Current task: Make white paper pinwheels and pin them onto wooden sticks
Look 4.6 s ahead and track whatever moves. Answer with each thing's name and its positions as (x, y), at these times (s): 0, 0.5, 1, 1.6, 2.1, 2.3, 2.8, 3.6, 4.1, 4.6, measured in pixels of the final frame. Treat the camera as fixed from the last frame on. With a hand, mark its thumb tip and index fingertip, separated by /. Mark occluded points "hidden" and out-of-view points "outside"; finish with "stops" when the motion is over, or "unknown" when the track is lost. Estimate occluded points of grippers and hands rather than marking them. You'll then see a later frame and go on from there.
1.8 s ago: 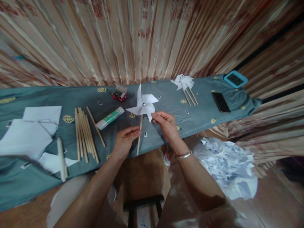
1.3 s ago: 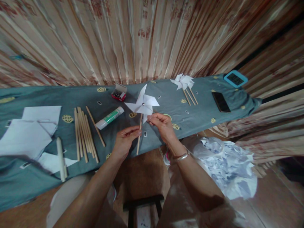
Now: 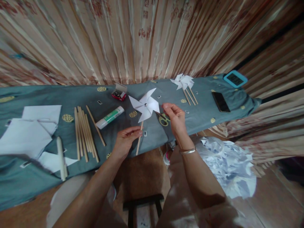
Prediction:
right hand: (163, 105)/(163, 107) (158, 107)/(158, 109) (156, 109)/(156, 112) (152, 111)/(153, 114) (150, 114)/(151, 117) (148, 114)/(150, 118) (145, 116)/(148, 121) (140, 117)/(146, 125) (156, 112)/(156, 120) (168, 100)/(167, 107)

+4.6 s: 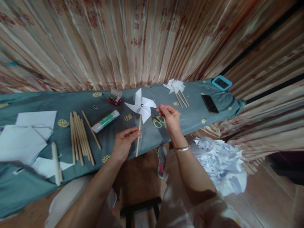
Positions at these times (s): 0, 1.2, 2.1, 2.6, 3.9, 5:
white paper pinwheel on a wooden stick: (142, 107) (151, 112) (151, 112) (150, 112) (148, 110) (146, 109)
left hand: (143, 131)/(139, 128) (149, 136)/(147, 133) (149, 136)/(146, 133) (148, 135)/(147, 133) (148, 133)/(144, 131) (147, 132)/(144, 130)
right hand: (159, 103)/(159, 110) (157, 105)/(157, 110) (156, 106)/(157, 110) (155, 106)/(157, 111) (153, 109)/(154, 113) (148, 112)/(151, 119)

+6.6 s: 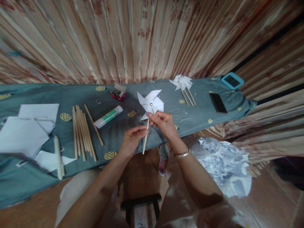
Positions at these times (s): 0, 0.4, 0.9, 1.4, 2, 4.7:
white paper pinwheel on a wooden stick: (151, 106) (147, 103) (134, 95) (132, 94) (169, 77) (174, 86)
left hand: (152, 130)/(148, 128) (149, 128)/(145, 125) (139, 122)/(136, 119) (136, 121)/(135, 118) (139, 122)/(139, 119) outside
right hand: (147, 113)/(151, 123) (142, 119)/(148, 127) (132, 135)/(139, 138) (129, 136)/(137, 141) (169, 110)/(172, 113) (130, 130)/(131, 120)

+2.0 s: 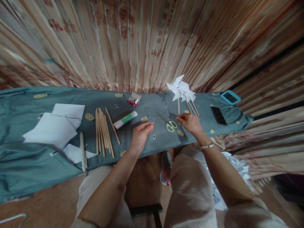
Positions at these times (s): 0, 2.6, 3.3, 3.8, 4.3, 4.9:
white paper pinwheel on a wooden stick: (178, 90) (182, 98) stops
square sheet of white paper: (52, 129) (52, 129) (57, 127) (63, 130) (135, 134) (148, 141)
left hand: (155, 125)/(154, 123) (44, 187)/(56, 186) (77, 136)/(73, 132) (56, 128)/(54, 128) (126, 137)/(119, 132) (145, 152)/(145, 143)
right hand: (177, 118)/(179, 120) (143, 132)/(144, 124) (143, 133)/(144, 124) (143, 133)/(144, 124) (152, 137)/(157, 120) (158, 146)/(154, 146)

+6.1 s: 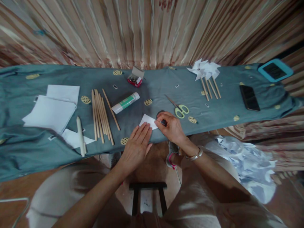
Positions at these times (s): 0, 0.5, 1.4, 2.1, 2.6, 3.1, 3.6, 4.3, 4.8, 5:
square sheet of white paper: (148, 123) (148, 123) (148, 126) (148, 126) (152, 127) (154, 121) (154, 127) (151, 127) stops
left hand: (150, 142)/(153, 129) (151, 143)/(152, 130) (136, 149)/(140, 136) (134, 148)/(137, 138) (145, 137)/(154, 124) (151, 132)/(152, 131) (148, 137)/(150, 136) (143, 135)/(145, 129) (141, 133)/(143, 125) (142, 134)/(144, 125)
right hand: (156, 121)/(157, 123) (155, 121)/(156, 123) (163, 124)/(158, 121) (158, 129)/(159, 128) (158, 134)/(155, 134) (169, 133)/(159, 126) (165, 133)/(161, 134) (159, 127)/(159, 123) stops

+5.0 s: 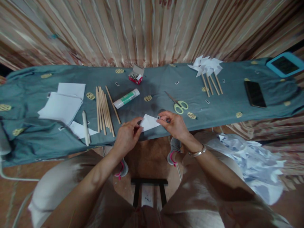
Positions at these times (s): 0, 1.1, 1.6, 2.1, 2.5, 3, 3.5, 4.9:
left hand: (141, 128)/(143, 120) (142, 127)/(144, 124) (142, 126)/(144, 124) (142, 127)/(143, 125) (142, 128)/(143, 125) (143, 130)/(149, 129) (145, 136)/(150, 129) (142, 136)/(148, 130)

